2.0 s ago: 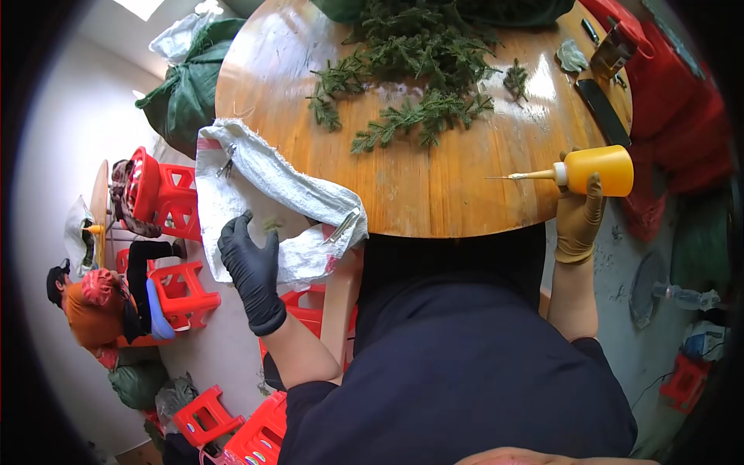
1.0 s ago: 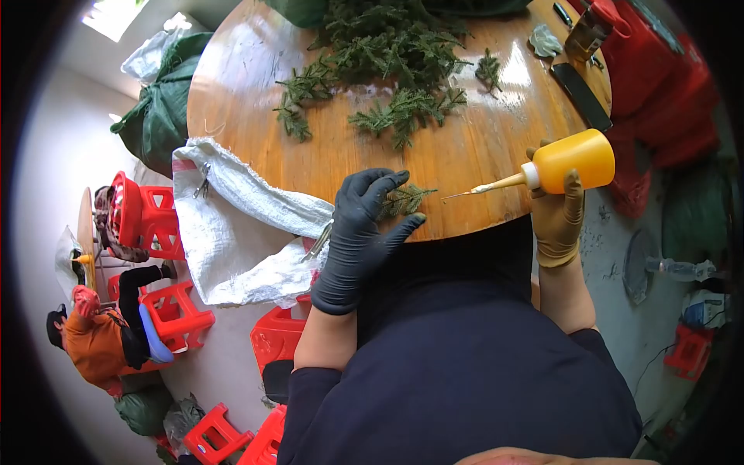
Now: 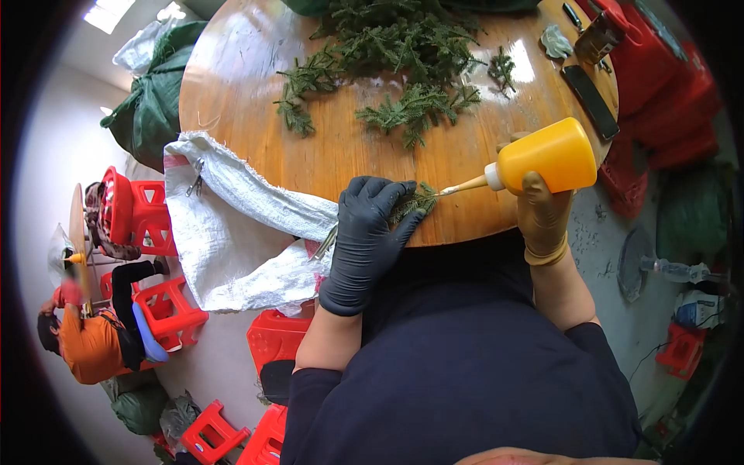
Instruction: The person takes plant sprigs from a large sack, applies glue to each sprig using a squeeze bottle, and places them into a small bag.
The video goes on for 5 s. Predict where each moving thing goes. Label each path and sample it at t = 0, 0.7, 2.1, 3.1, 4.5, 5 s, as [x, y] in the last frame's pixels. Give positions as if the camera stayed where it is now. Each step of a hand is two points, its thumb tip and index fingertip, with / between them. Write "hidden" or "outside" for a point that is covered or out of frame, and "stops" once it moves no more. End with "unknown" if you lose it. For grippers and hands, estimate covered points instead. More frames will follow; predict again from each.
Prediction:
yellow glue squeeze bottle: [544, 159] [580, 160] [585, 158] [585, 157] [553, 181] [557, 184]
green plant sprig: [413, 203] [311, 216] hidden hidden hidden hidden
green plant sprig: hidden [385, 121] [385, 121] [440, 228] stops
left hand: [416, 210]/[410, 186] [306, 236]/[294, 218] [385, 196]/[385, 183] [413, 231]/[411, 211] [431, 238]/[431, 210] [432, 236]/[431, 210]
right hand: [525, 175]/[526, 137] [583, 166]/[574, 139] [594, 167]/[579, 138] [596, 166]/[578, 136] [553, 198]/[541, 153] [551, 201]/[542, 159]

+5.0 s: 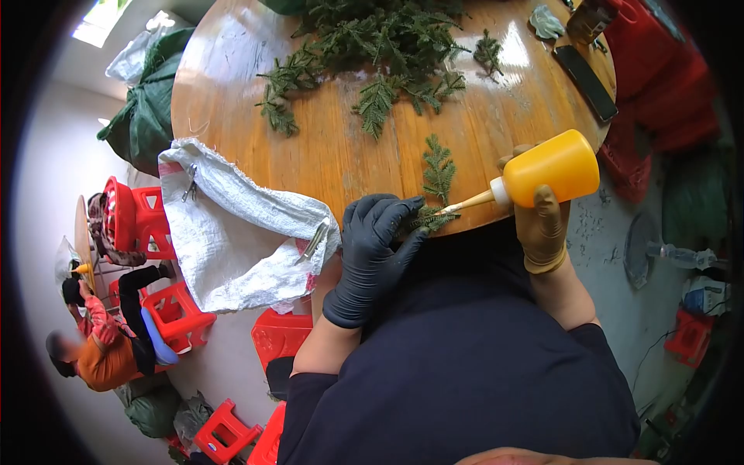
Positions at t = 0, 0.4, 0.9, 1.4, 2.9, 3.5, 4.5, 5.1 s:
yellow glue squeeze bottle: [548, 171] [564, 172] [582, 165] [582, 143] [546, 158] [576, 162] [576, 131] [579, 138]
green plant sprig: [428, 221] [431, 219] [387, 217] hidden hidden hidden hidden hidden
green plant sprig: [438, 169] [438, 169] [438, 169] [438, 169] [428, 209] [434, 208] hidden hidden
green plant sprig: [375, 105] [375, 105] [375, 105] [375, 105] [375, 105] [375, 105] [380, 98] [427, 239]
left hand: [419, 230]/[415, 204] [419, 230]/[417, 201] [381, 232]/[370, 212] [369, 201]/[406, 167] [417, 221]/[411, 199] [418, 222]/[412, 198] [375, 127]/[354, 98] [398, 231]/[405, 183]
right hand: [541, 190]/[531, 145] [561, 187]/[551, 149] [581, 173]/[576, 142] [590, 152]/[574, 122] [537, 175]/[530, 134] [571, 173]/[569, 138] [587, 143]/[563, 112] [589, 148]/[569, 116]

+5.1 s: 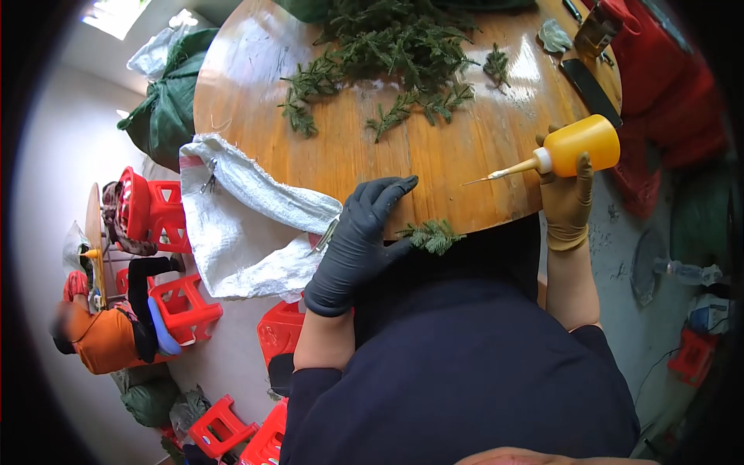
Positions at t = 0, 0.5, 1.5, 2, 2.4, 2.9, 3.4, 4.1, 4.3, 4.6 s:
yellow glue squeeze bottle: [579, 146] [576, 151] [538, 146] [565, 153] [579, 144] stops
green plant sprig: [432, 237] [428, 191] [438, 187] [436, 187] [389, 184] hidden hidden hidden hidden hidden
green plant sprig: [392, 116] [392, 116] [392, 116] [392, 116] [392, 116] [392, 116] [391, 165] [424, 183] [427, 185] [443, 183]
left hand: [405, 229]/[413, 183] [398, 207]/[398, 183] [426, 200]/[422, 177] [426, 199]/[421, 180] [379, 200]/[368, 183] [307, 195]/[310, 168] [390, 188]/[386, 174] [424, 203]/[416, 203] [404, 190]/[407, 178] [422, 187]/[423, 174]
right hand: [587, 155]/[570, 126] [585, 159]/[567, 132] [529, 156]/[527, 124] [558, 160]/[559, 132] [580, 148]/[572, 127] [582, 143]/[576, 120] stops

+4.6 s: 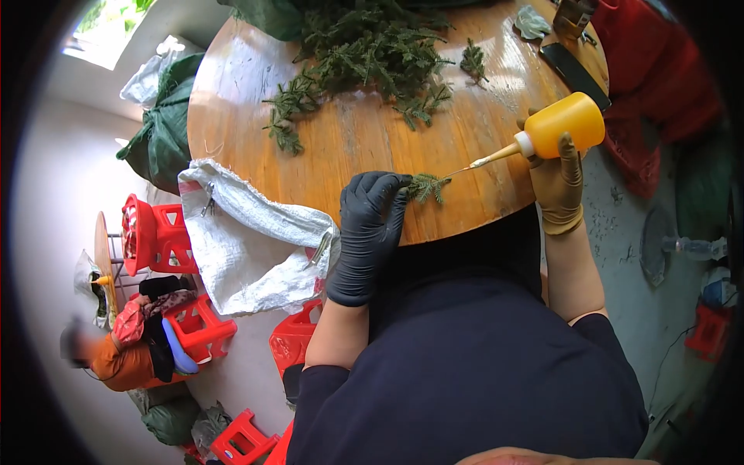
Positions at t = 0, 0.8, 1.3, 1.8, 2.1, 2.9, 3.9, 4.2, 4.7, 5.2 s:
yellow glue squeeze bottle: [561, 127] [525, 145] [551, 135] [565, 132] [566, 132] [575, 130] [546, 144] [543, 148] [525, 161] [547, 170]
green plant sprig: [425, 187] [423, 186] [426, 183] [423, 188] [244, 235] hidden hidden hidden hidden hidden
green plant sprig: hidden hidden hidden hidden hidden [339, 184] [424, 202] stops
left hand: [405, 194]/[404, 181] [405, 197]/[404, 175] [406, 197]/[406, 175] [403, 200]/[402, 181] [245, 247]/[231, 239] [346, 202]/[335, 193] [401, 209]/[406, 192] [394, 200]/[403, 186] [397, 192]/[404, 182] [398, 194]/[405, 183]
right hand: [566, 135]/[555, 105] [508, 162]/[507, 123] [544, 145]/[542, 116] [563, 136]/[556, 114] [563, 138]/[555, 114] [577, 134]/[559, 109] [548, 158]/[533, 120] [545, 161]/[530, 124] [510, 186]/[504, 135] [533, 189]/[535, 141]

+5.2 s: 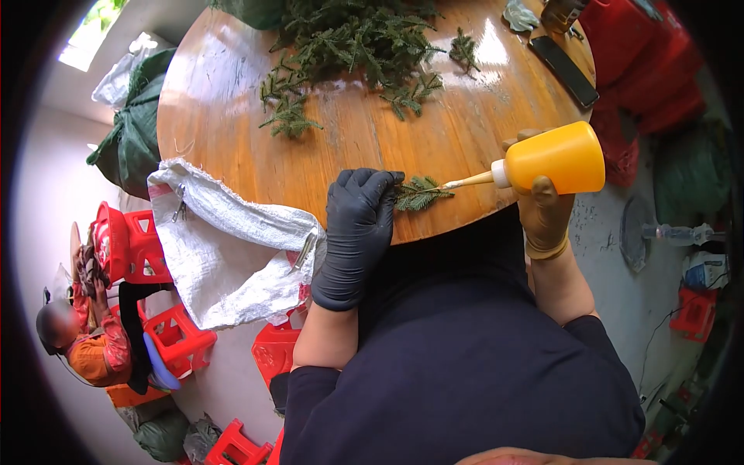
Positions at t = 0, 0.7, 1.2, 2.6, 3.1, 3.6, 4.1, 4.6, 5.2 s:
yellow glue squeeze bottle: [552, 160] [583, 156] [564, 125] [561, 128] [526, 137] [537, 140] [560, 134] [565, 125] [570, 128]
green plant sprig: [291, 122] [291, 122] [291, 122] [291, 122] [291, 122] [291, 122] [291, 122] [291, 122] [383, 185]
left hand: [389, 189]/[397, 176] [372, 204]/[377, 187] [243, 168]/[231, 139] [404, 210]/[392, 185] [403, 212]/[396, 188] [407, 212]/[398, 187] [400, 214]/[398, 190] [225, 255]/[201, 243] [368, 187]/[369, 155]
right hand: [541, 180]/[536, 131] [585, 166]/[576, 131] [570, 132]/[553, 103] [572, 136]/[551, 108] [521, 157]/[506, 113] [530, 159]/[519, 119] [562, 143]/[549, 113] [572, 134]/[555, 107] [580, 138]/[557, 109]

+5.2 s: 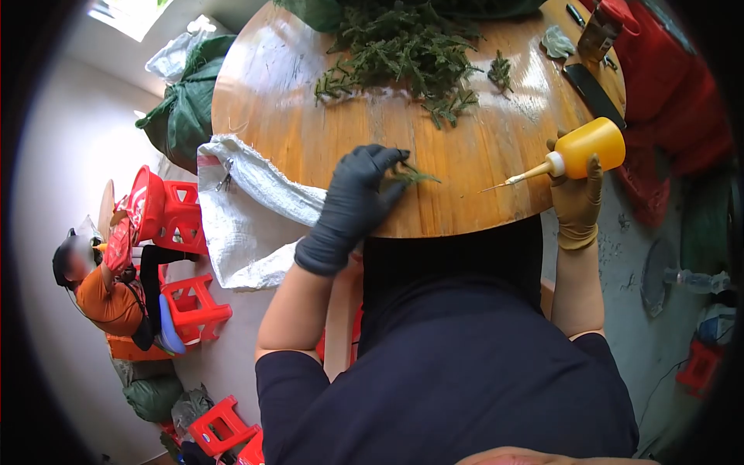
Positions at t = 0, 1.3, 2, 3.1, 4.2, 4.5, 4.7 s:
yellow glue squeeze bottle: [587, 149] [537, 151] [576, 166] [594, 145] [594, 153] [576, 153] [557, 149]
green plant sprig: [412, 176] [431, 195] [430, 197] hidden hidden hidden hidden
green plant sprig: [449, 106] [449, 106] [449, 106] [431, 150] [451, 190] stops
left hand: [400, 182]/[405, 153] [423, 209]/[422, 176] [419, 207]/[418, 178] [423, 180]/[424, 162] [436, 211]/[433, 187] [430, 204]/[431, 182] [429, 204]/[431, 182]
right hand: [594, 157]/[578, 131] [525, 165]/[523, 132] [571, 173]/[569, 144] [600, 152]/[585, 128] [601, 159]/[586, 135] [579, 165]/[567, 132] [553, 164]/[545, 128]

